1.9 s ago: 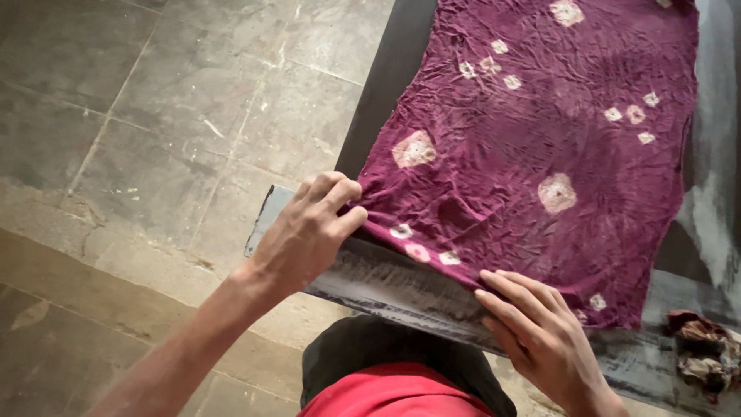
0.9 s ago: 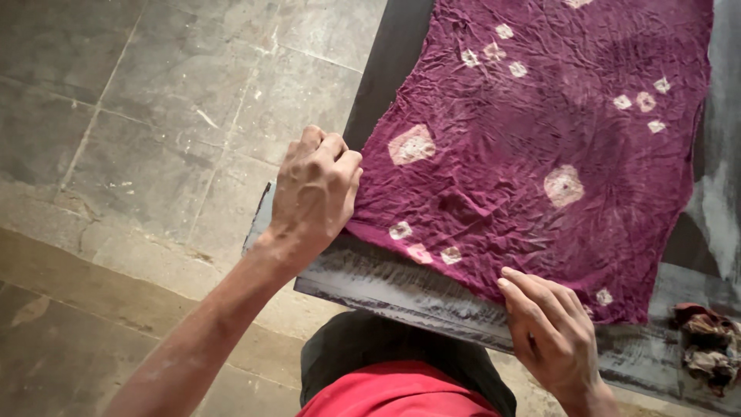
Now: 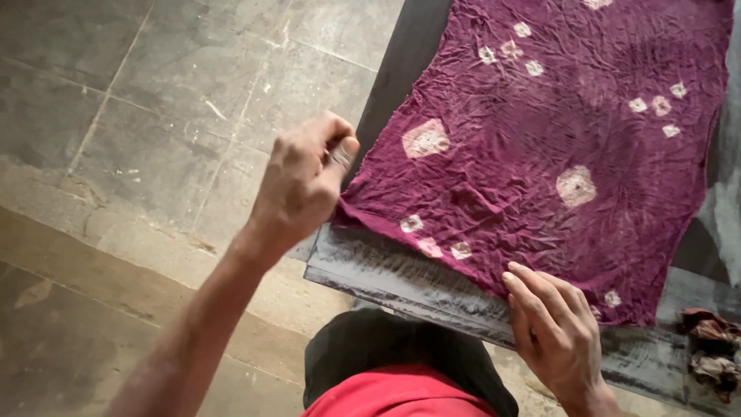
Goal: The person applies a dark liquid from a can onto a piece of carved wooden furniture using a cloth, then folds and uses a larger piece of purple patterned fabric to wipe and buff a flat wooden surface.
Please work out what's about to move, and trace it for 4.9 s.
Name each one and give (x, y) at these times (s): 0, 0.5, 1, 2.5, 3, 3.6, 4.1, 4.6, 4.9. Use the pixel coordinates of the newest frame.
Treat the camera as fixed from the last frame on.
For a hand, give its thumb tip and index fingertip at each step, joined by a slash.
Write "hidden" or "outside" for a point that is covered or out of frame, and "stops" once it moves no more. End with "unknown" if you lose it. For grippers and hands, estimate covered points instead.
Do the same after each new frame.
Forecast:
beige patterned rag with red border: (713, 347) (713, 347) (713, 347) (713, 347) (713, 347) (713, 347) outside outside outside
left hand: (350, 140)/(347, 148) (489, 388)/(487, 379) outside outside outside outside outside outside outside
right hand: (515, 295)/(511, 271) (523, 288)/(520, 273) (564, 332)/(577, 321) outside outside outside outside outside outside

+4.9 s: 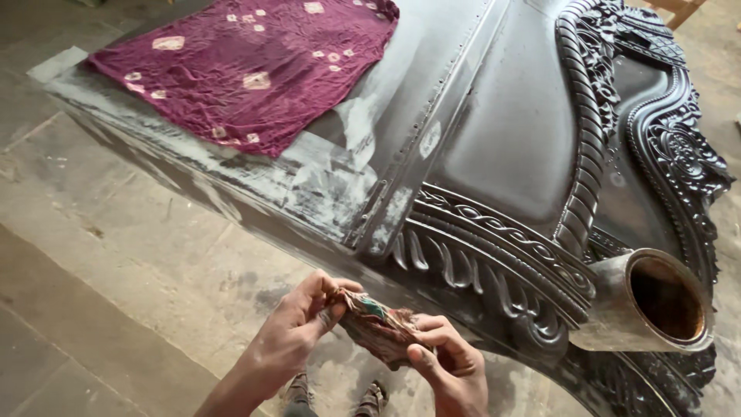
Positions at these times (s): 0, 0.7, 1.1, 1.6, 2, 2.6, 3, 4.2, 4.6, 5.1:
beige patterned rag with red border: (376, 327) (386, 303) (418, 321) (454, 297) (353, 253) (175, 249) (173, 244) (378, 173) (376, 188) (358, 154)
left hand: (342, 309)/(346, 305) (310, 292)/(318, 284) (323, 314)/(340, 277) (269, 250)/(282, 241) (271, 238)/(289, 246) (120, 212)/(131, 243) (80, 226)/(87, 243) (266, 292)/(271, 291) (251, 268)/(256, 270) (290, 208)/(289, 212)
right hand: (413, 352)/(416, 345) (457, 312)/(461, 309) (562, 335)/(563, 332) (694, 322)/(664, 330) (494, 186)/(513, 149) (269, 257)/(263, 233) (308, 220)/(296, 211) (430, 32)/(425, 37) (409, 54)/(412, 53) (376, 135)/(379, 116)

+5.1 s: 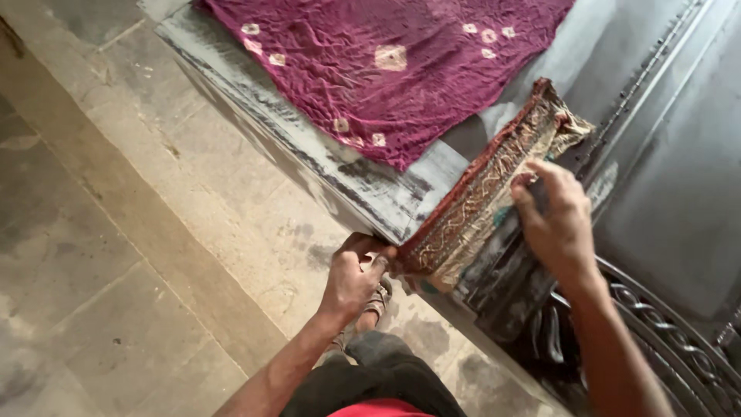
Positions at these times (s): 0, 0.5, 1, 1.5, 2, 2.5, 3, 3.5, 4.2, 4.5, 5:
beige patterned rag with red border: (480, 197) (451, 198) (453, 206) (443, 188) (448, 209) stops
left hand: (388, 249)/(384, 249) (370, 243)/(373, 232) (375, 247)/(388, 199) (356, 232)/(368, 211) (457, 349)/(490, 333) (475, 352)/(502, 340) (535, 377)/(530, 317) outside outside outside outside
right hand: (516, 187)/(526, 162) (412, 317)/(410, 297) (428, 290)/(426, 293) (445, 305)/(438, 300) (426, 385)/(424, 372) outside outside outside outside outside outside

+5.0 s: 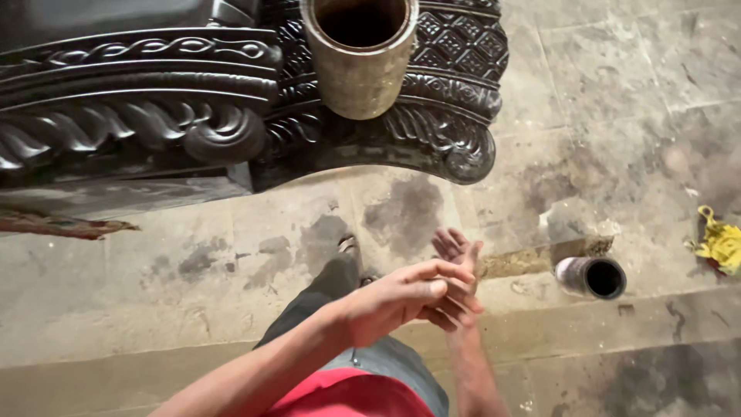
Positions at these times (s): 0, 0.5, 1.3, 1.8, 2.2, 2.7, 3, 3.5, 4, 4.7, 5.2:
large open metal can: (360, 49) (360, 49) (350, 87) (385, 86) (408, 71) (469, 22) outside outside outside outside outside
left hand: (428, 275)/(455, 279) (461, 226)/(469, 240) (349, 130)/(299, 103) (363, 118)/(330, 85) (390, 110)/(354, 81) (455, 61)/(416, 38) (500, 12)/outside outside outside outside outside
right hand: (476, 239)/(451, 222) (468, 219)/(462, 202) (544, 235)/(538, 239) (589, 137)/(583, 136) (527, 109)/(519, 108) (538, 82)/(532, 80) outside outside/(489, 5) (493, 8)/(470, 7) outside outside

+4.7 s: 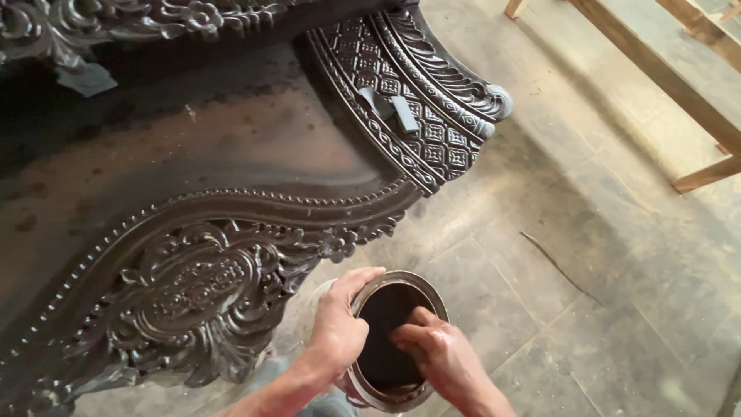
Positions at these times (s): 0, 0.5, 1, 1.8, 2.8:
large open metal can: (382, 338) (377, 316) (380, 306) (394, 295) (394, 223)
dark gray sandpaper piece: hidden (450, 308) (446, 301) (443, 264) (468, 271)
left hand: (353, 325)/(379, 273) (349, 308)/(370, 251) (360, 295)/(383, 245) (363, 295)/(374, 239) (375, 252)/(339, 212)
right hand: (401, 347)/(394, 335) (454, 308)/(448, 277) (446, 312)/(453, 290) (458, 261)/(446, 249) (476, 225)/(478, 221)

